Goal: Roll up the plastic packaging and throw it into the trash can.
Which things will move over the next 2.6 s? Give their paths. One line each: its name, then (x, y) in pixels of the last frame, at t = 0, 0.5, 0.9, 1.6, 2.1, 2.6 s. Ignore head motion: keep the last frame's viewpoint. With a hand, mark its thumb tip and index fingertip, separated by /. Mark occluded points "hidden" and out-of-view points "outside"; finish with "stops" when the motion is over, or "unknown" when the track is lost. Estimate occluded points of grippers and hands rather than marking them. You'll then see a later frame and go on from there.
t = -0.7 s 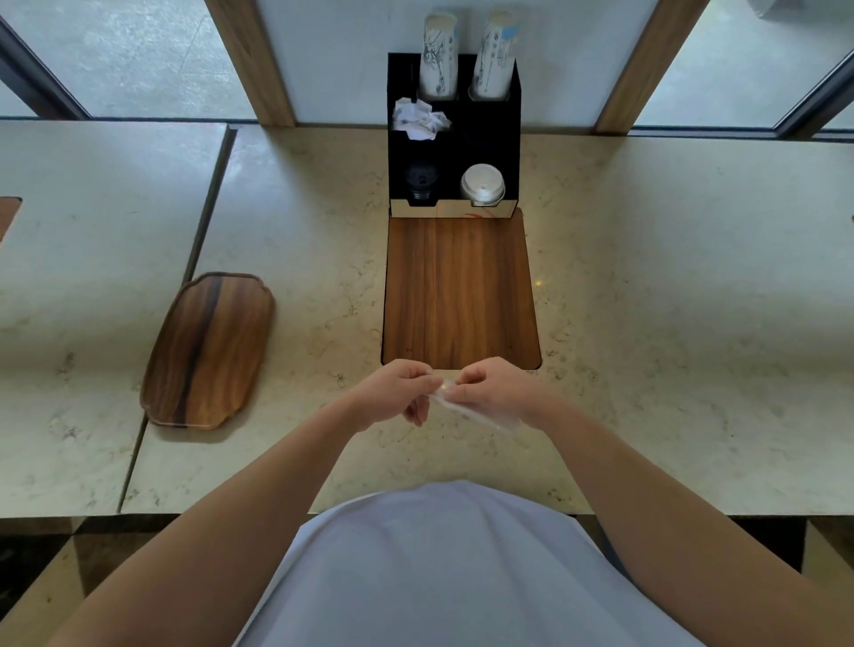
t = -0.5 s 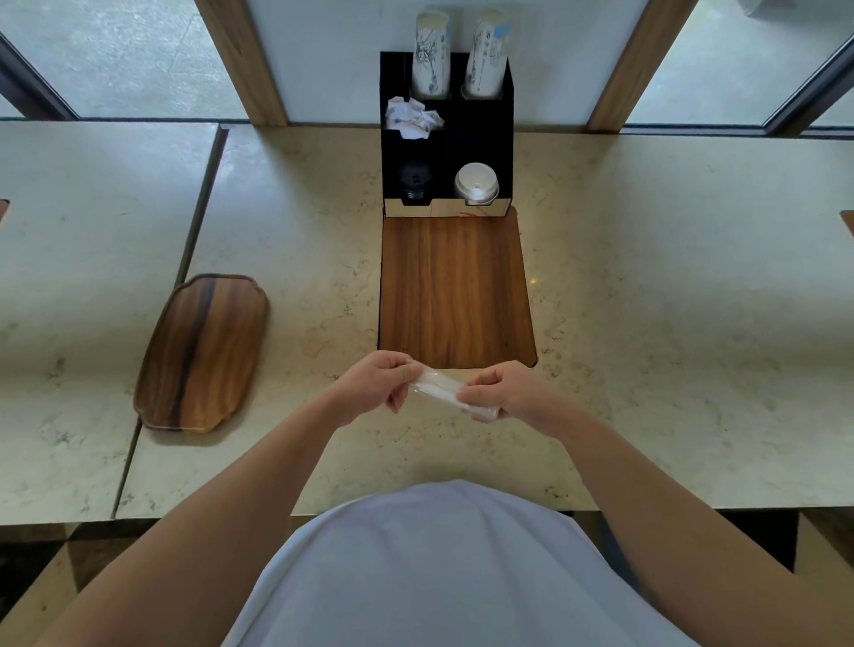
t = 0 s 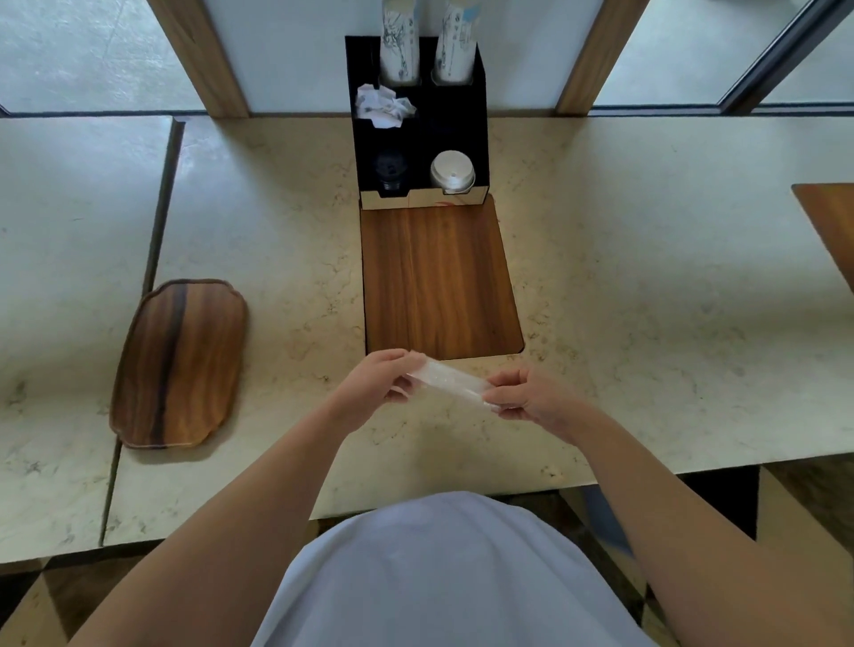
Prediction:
translucent white plastic packaging: (452, 382) (543, 413) (732, 506) outside (829, 565) (690, 521)
left hand: (425, 359)/(431, 374) (510, 393)/(507, 399) (698, 470)/(687, 471) outside (852, 476)/outside (814, 456)/(829, 453)
right hand: (482, 397)/(480, 390) (567, 440)/(560, 436) (779, 530)/(755, 527) outside (826, 588)/(819, 588) (701, 528)/(688, 541)

